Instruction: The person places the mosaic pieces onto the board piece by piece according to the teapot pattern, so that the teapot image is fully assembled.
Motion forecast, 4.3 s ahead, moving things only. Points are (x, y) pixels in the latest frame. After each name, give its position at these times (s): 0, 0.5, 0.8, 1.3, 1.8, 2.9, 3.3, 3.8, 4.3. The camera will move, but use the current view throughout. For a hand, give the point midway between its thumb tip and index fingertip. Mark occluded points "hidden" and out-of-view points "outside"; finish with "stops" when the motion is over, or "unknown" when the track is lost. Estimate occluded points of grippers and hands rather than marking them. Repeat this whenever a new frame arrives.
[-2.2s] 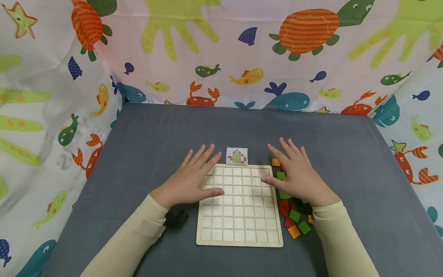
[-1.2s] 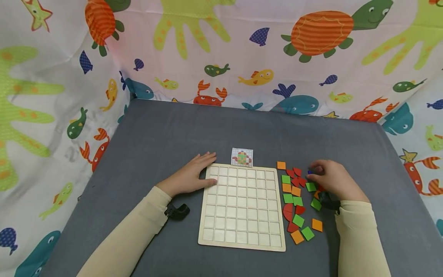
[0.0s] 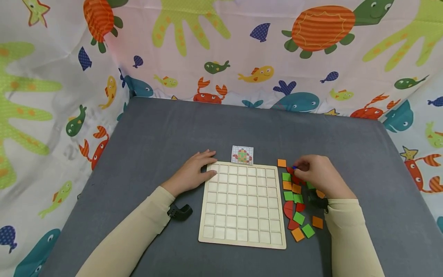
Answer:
blue semicircle tile: (295, 167) (263, 168) (252, 169) (242, 171) stops
right hand: (293, 170) (263, 169) (252, 171) (243, 173) (242, 174) (274, 161) (280, 161) stops

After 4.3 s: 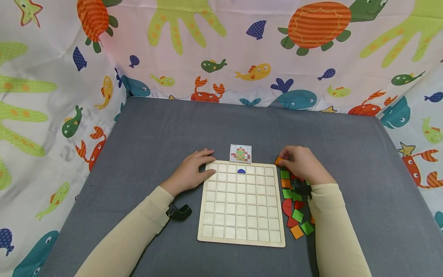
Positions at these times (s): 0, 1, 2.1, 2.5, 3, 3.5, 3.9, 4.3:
orange square tile: (279, 161) (252, 169) (241, 178) stops
right hand: (279, 161) (253, 168) (240, 177) (240, 176) (241, 177) (257, 167) (275, 162) (284, 164)

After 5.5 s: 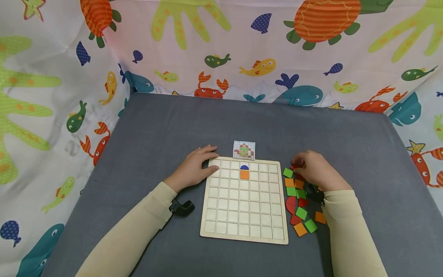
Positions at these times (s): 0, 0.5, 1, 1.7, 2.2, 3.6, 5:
red quarter-circle tile: (294, 166) (293, 165) (277, 160) (247, 165) (236, 168) (234, 175) (235, 175)
right hand: (293, 168) (291, 167) (275, 162) (250, 164) (238, 169) (235, 173) (291, 162)

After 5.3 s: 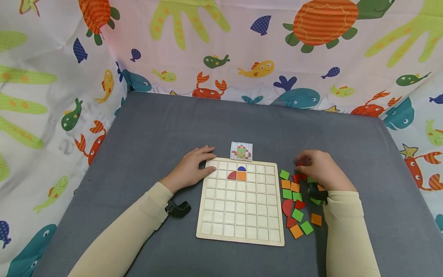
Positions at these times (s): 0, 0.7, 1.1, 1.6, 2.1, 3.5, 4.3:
red quarter-circle tile: (298, 164) (298, 164) (296, 161) (279, 163) (262, 170) (250, 177) (250, 177)
right hand: (295, 166) (296, 166) (295, 163) (278, 164) (261, 170) (250, 176) (266, 169)

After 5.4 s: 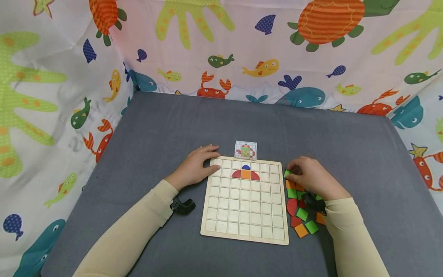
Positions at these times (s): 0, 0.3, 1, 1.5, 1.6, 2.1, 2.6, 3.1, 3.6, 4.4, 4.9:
green square tile: (287, 174) (287, 175) (275, 174) (265, 178) (262, 179) (255, 184) stops
right hand: (286, 174) (286, 175) (277, 175) (267, 178) (265, 179) (256, 182) (255, 183) (256, 183) (256, 183) (274, 178) (293, 179)

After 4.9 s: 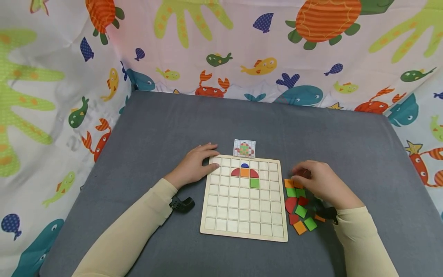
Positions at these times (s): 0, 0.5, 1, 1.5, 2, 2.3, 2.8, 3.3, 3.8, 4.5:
green square tile: (315, 177) (315, 177) (313, 178) (310, 179) (300, 176) (289, 175) (272, 172) (259, 172) (248, 178) (244, 182)
right hand: (292, 177) (309, 176) (312, 180) (309, 181) (301, 177) (291, 174) (275, 171) (262, 172) (250, 177) (245, 181)

